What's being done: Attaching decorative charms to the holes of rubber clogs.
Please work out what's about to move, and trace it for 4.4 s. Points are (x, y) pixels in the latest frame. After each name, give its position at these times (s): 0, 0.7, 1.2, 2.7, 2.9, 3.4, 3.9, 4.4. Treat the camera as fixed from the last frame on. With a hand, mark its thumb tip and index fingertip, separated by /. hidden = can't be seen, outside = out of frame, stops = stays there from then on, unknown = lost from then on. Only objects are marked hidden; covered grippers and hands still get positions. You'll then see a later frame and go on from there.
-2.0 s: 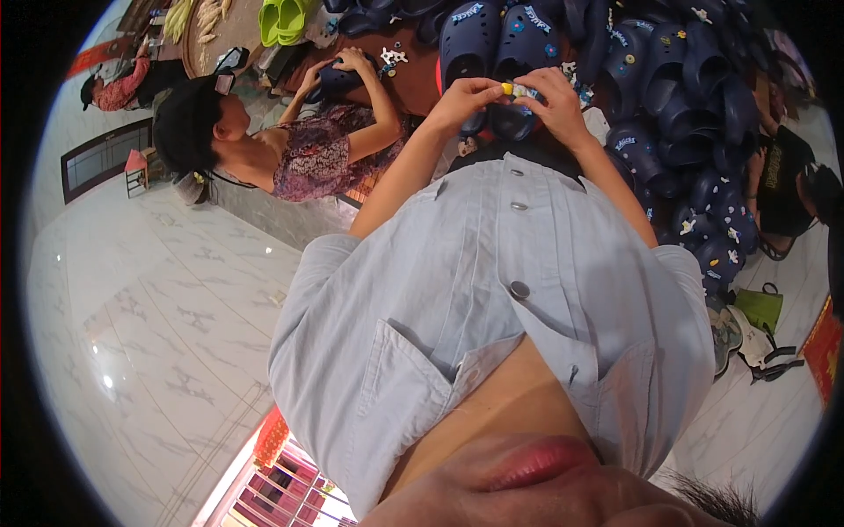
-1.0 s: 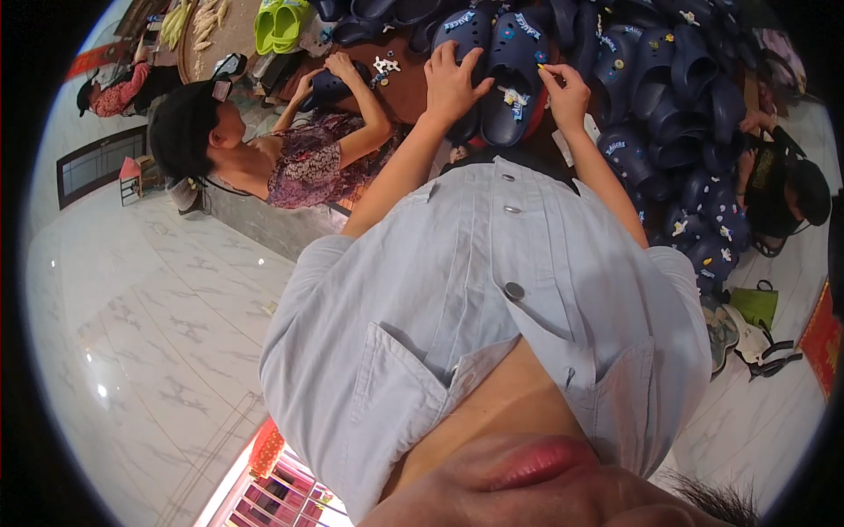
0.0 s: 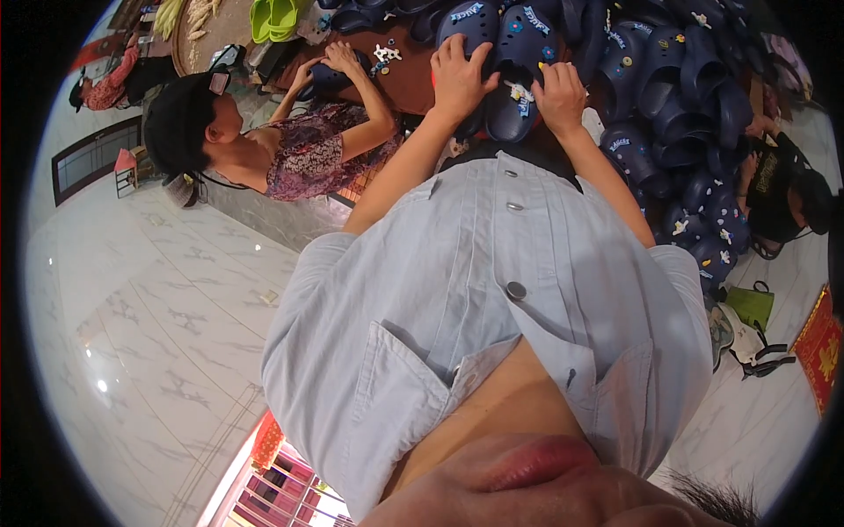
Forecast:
navy clog with blue lettering: (466, 41) (467, 40) (462, 64) stops
white astronaut charm: (520, 92) (520, 92) (521, 89) (509, 93) (481, 70) (441, 40) (450, 42) (451, 42)
right hand: (537, 81)/(544, 70) (535, 78)/(548, 67) (577, 82)/(573, 84) (562, 77)/(559, 80) (555, 72)/(556, 71) (516, 75)/(520, 51) stops

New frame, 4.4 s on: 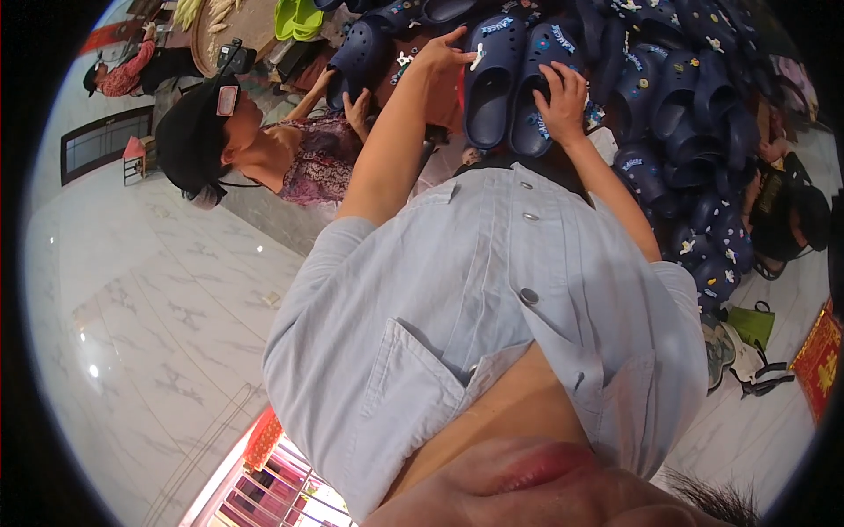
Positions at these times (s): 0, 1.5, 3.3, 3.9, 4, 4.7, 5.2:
white astronaut charm: (476, 55) (464, 54) (412, 62) hidden hidden hidden hidden
left hand: (476, 60)/(464, 32) (462, 53)/(448, 38) (434, 65)/(435, 58) (451, 77)/(455, 69) (474, 82)/(477, 74) (499, 80)/(501, 77) (451, 52)/(449, 45)
right hand: (540, 93)/(543, 69) (535, 90)/(537, 67) (540, 123)/(537, 113) (541, 123)/(533, 114) (542, 119)/(536, 108) (523, 94)/(525, 87) (539, 87)/(543, 66)

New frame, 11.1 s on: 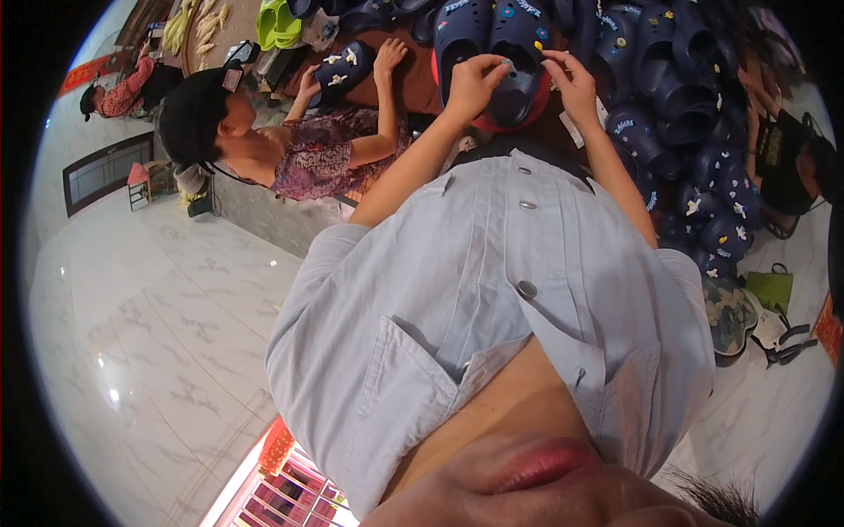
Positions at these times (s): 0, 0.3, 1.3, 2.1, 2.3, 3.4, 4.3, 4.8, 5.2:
navy clog with blue lettering: (462, 37) (462, 37) (453, 44) (458, 42) (456, 40) (462, 40) (462, 46) (485, 19) outside
navy clog with lettering and round charms: (518, 58) (518, 58) (518, 58) (518, 58) (518, 58) (518, 58) (519, 60) (537, 45) outside
small yellow charm: (538, 46) (538, 46) hidden hidden hidden hidden (532, 52) (530, 23) outside
small teal charm: (509, 66) (510, 62) (483, 18) (482, 20) (478, 19) (476, 19) hidden hidden hidden
left hand: (507, 70)/(507, 63) (502, 57)/(504, 56) (495, 47)/(487, 45) (495, 53)/(491, 57) (495, 55)/(492, 58) (493, 58)/(487, 60) (495, 72)/(474, 75) (494, 45)/(472, 51) outside
right hand: (549, 66)/(546, 57) (519, 69)/(517, 58) (489, 24)/(488, 16) (499, 45)/(490, 24) (497, 42)/(490, 27) (491, 41)/(489, 33) (584, 163)/(584, 168) (579, 200)/(579, 204) (571, 212)/(568, 211)

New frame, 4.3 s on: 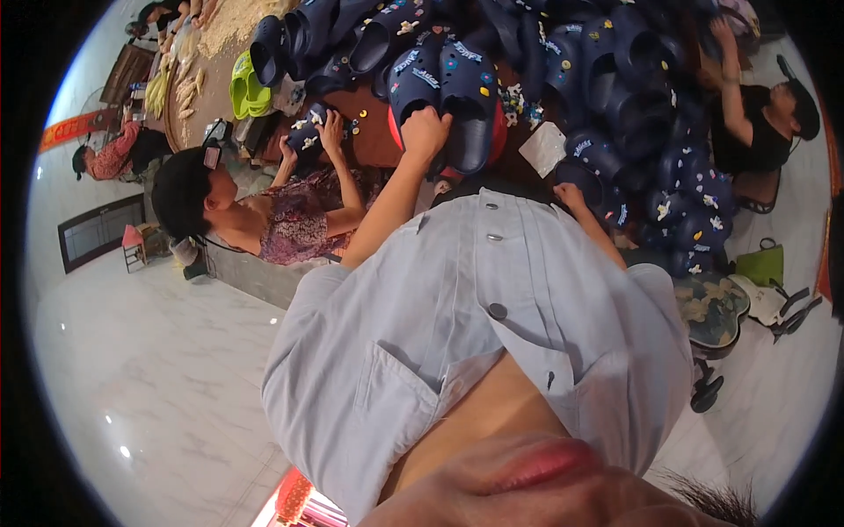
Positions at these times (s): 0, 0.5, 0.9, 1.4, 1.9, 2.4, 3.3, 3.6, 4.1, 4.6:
navy clog with blue lettering: (414, 99) (426, 71) (461, 11) (488, 18) stops
navy clog with lettering and round charms: (467, 105) (472, 90) (494, 21) (522, 6) stops
navy clog with lettering and astronaut: hidden hidden hidden hidden hidden (699, 231) (699, 231) (696, 233) (699, 175) (492, 99)
navy clog with astronaut and small charms: hidden hidden hidden hidden hidden hidden (703, 186) (710, 190) (745, 140) (522, 37)
small yellow charm: (484, 91) (478, 64) outside hidden hidden hidden hidden hidden hidden hidden
yellow heart charm: hidden hidden hidden hidden hidden hidden hidden (685, 232) (689, 149) (458, 68)
left hand: (450, 117)/(432, 122) (445, 91)/(426, 101) (476, 17)/(456, 22) (494, 20)/(496, 17) (496, 104)/(503, 98) (502, 108)/(503, 103) (500, 108)/(501, 101) (500, 109)/(501, 103) (515, 112)/(518, 97) (446, 74)/(446, 70)
right hand: (553, 188)/(554, 194) (556, 224)/(556, 228) (548, 238)/(546, 237) (548, 254)/(550, 255) (571, 222)/(569, 222) (688, 236)/(695, 237) (709, 205)/(712, 208) (720, 204)/(721, 208) (746, 179)/(743, 189) (534, 86)/(540, 95)

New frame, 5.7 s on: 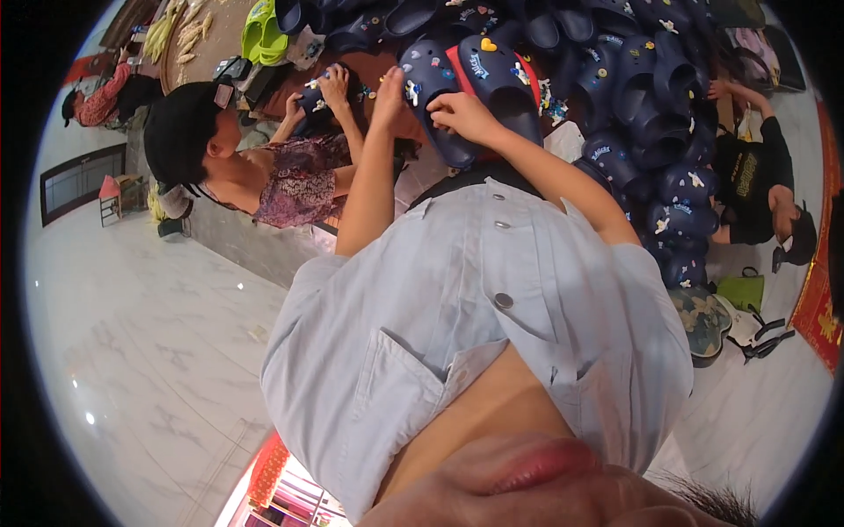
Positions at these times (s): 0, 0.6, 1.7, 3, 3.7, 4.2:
navy clog with astronaut and small charms: (437, 99) (454, 90) (448, 82) (451, 86) (455, 89) (457, 95)
left hand: (397, 72)/(401, 67) (437, 60)/(422, 52) (479, 92)/(492, 57) (486, 88)/(492, 54) (493, 89)/(499, 55) (472, 52)/(462, 32)
right hand: (433, 114)/(435, 115) (520, 122)/(537, 105) (519, 71)/(523, 63) (486, 40)/(513, 35) (508, 42)/(517, 40) (503, 39)/(516, 43)

